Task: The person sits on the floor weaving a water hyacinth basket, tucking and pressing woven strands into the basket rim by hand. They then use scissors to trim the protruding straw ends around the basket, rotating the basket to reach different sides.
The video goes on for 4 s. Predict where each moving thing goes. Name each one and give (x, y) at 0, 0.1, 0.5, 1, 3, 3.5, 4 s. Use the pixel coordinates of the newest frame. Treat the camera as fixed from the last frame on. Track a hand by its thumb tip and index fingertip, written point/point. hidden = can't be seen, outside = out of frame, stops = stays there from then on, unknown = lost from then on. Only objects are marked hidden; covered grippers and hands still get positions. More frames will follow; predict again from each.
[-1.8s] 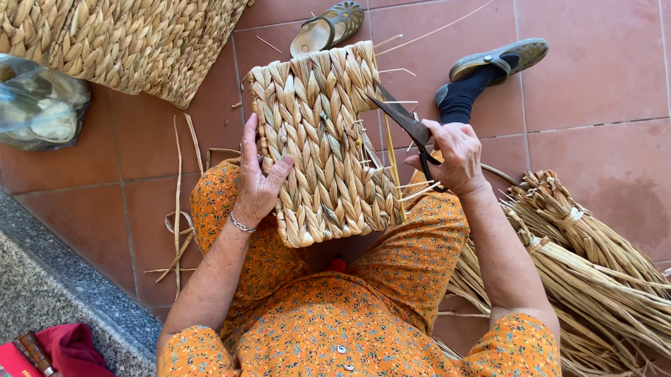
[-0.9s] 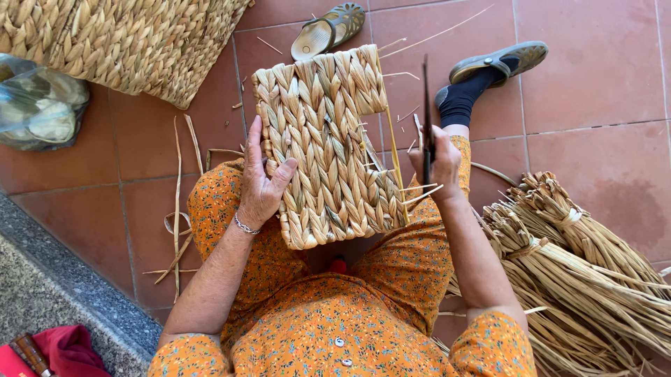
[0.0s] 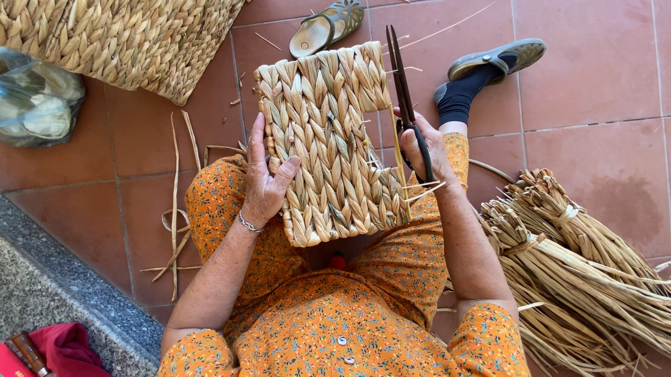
woven water hyacinth basket: (327, 146) (327, 145) (322, 141) (314, 143) (317, 111) hidden hidden
black scissors: (407, 110) (406, 110) (427, 109) (435, 248) (415, 199) (407, 177) (412, 208)
left hand: (297, 158)/(261, 114) (296, 159)/(260, 115) (292, 157)/(256, 114) (286, 153)/(250, 107) (278, 84)/(244, 42) unknown
right hand: (405, 129)/(399, 109) (404, 128)/(399, 109) (420, 130)/(415, 119) (456, 280)/(419, 234) (399, 191)/(407, 189) (400, 167)/(395, 164) (392, 213)/(400, 200)

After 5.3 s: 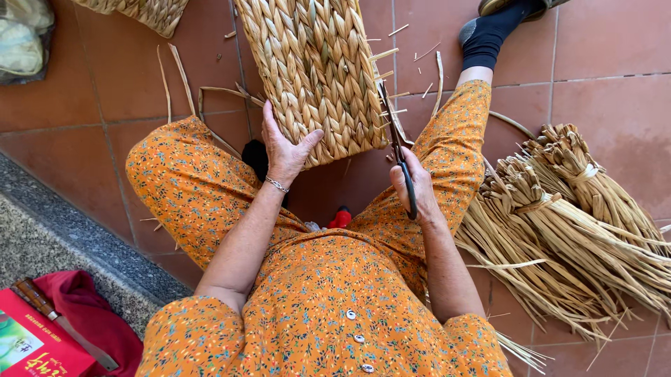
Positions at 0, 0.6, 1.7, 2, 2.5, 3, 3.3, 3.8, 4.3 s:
black scissors: (397, 149) (401, 147) (399, 136) (398, 131) (400, 127) (396, 110) (395, 110) (399, 121) (395, 86)
right hand: (392, 168)/(398, 148) (395, 165)/(399, 145) (387, 156)/(404, 128) (386, 145)/(401, 127) (389, 142)/(404, 120) (383, 127)/(398, 106) (384, 123)/(395, 114) (399, 136)/(403, 113) (389, 98)/(390, 90)

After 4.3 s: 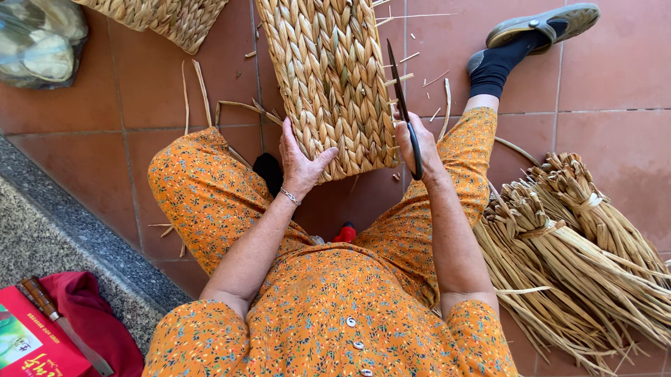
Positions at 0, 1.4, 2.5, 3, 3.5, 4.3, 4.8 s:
woven water hyacinth basket: (326, 79) (328, 75) (328, 67) stops
black scissors: (404, 109) (414, 93) (399, 60) (395, 38) (396, 38) (393, 22) (389, 9)
right hand: (398, 120)/(399, 112) (403, 96)/(399, 96) (387, 61)/(391, 70) (383, 34)/(391, 54) (381, 38)/(391, 56) (378, 19)/(386, 43) (375, 2)/(382, 28)

